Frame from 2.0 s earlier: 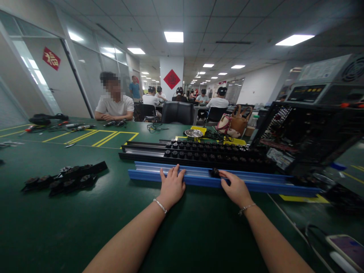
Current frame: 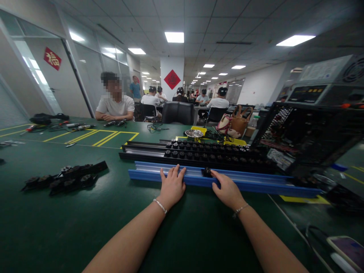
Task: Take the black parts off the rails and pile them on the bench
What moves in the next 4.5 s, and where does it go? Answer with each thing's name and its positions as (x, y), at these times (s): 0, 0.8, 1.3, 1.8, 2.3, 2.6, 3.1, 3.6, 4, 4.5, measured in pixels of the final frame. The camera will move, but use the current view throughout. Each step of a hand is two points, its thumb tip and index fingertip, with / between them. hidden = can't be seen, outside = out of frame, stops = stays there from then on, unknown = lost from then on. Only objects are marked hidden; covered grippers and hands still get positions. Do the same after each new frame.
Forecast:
small black fan part: (206, 172) (200, 171) (197, 171) (193, 171) (190, 170) (190, 170) (186, 169) (182, 169) (178, 168) (175, 168)
left hand: (184, 182)/(186, 169) (184, 182)/(185, 168) (184, 181)/(185, 168) (185, 183)/(187, 166) (189, 186)/(195, 168) (191, 187)/(196, 170) (189, 185)/(193, 171) (186, 184)/(187, 169) (190, 183)/(183, 167) (185, 177)/(181, 168)
right hand: (214, 183)/(210, 171) (207, 186)/(204, 171) (204, 189)/(201, 173) (200, 190)/(196, 173) (197, 192)/(191, 175) (202, 188)/(196, 173) (212, 184)/(208, 173) (208, 182)/(208, 178) stops

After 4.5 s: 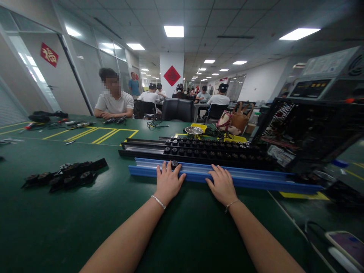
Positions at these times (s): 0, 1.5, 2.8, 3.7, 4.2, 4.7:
small black fan part: (174, 165) (159, 162) (145, 161) (138, 160) (134, 160) (132, 160)
left hand: (185, 174)/(180, 164) (164, 164)/(165, 164) (150, 161)/(151, 163) unknown

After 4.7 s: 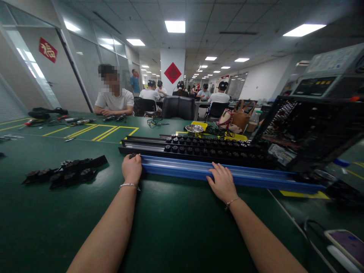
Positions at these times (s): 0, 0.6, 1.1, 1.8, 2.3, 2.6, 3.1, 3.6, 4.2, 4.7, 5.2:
small black fan part: (132, 157) (118, 156) (103, 166) (106, 167) stops
small black fan part: (299, 177) (299, 177) (299, 177) (299, 177) (299, 177) (285, 174) (282, 176) (277, 174) (265, 172) (262, 173) (257, 172)
left hand: (137, 154)/(139, 159) (123, 154)/(119, 155) (103, 161)/(101, 164) (177, 174)/(178, 163) (177, 178)/(178, 167) stops

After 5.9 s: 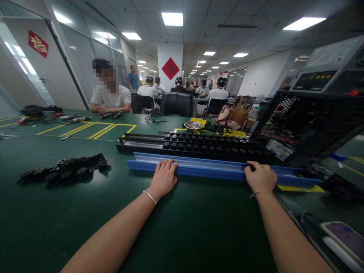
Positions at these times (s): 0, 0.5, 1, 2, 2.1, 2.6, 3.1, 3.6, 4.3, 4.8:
small black fan part: (253, 168) (249, 167) (241, 166) (237, 166) (236, 166) (235, 166) (235, 166) (229, 165) (228, 164) (224, 164)
right hand: (250, 166)/(248, 162) (245, 166)/(244, 162) (237, 165)/(236, 161) (233, 164)/(230, 161) (232, 164)/(230, 161) (233, 164)/(230, 161) (234, 165)/(229, 161) (229, 164)/(224, 160) (226, 164)/(228, 159) (222, 164)/(223, 162)

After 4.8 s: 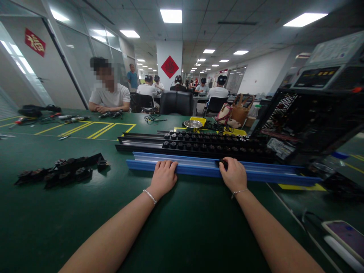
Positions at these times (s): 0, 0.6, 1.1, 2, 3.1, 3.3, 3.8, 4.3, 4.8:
small black fan part: (224, 163) (218, 163) (210, 163) (203, 162) (194, 161) (193, 160) (189, 160) (186, 160) (181, 160)
left hand: (175, 173)/(178, 164) (186, 174)/(185, 159) (190, 175)/(191, 161) (190, 176)/(193, 159) (192, 179)/(198, 162) (192, 179)/(198, 162) (191, 179)/(195, 161) (189, 177)/(192, 161) (189, 174)/(186, 161)
right hand: (222, 163)/(223, 161) (215, 162)/(216, 161) (211, 165)/(210, 160) (204, 170)/(205, 162) (201, 177)/(197, 163) (201, 177)/(196, 164) (202, 177)/(192, 164) (206, 174)/(201, 163) (206, 174)/(201, 164)

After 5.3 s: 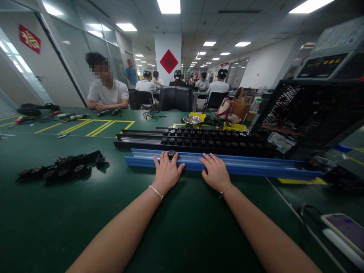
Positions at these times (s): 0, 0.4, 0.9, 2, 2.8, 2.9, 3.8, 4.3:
small black fan part: (171, 155) (168, 154) (165, 154) (154, 153) (145, 152) (144, 152) (136, 152) (130, 152)
left hand: (183, 164)/(176, 153) (178, 160)/(174, 154) (175, 160)/(172, 154) (160, 153)/(160, 155) (151, 151)/(152, 154) (150, 151)/(152, 153) (141, 149)/(144, 152) (135, 149)/(138, 150)

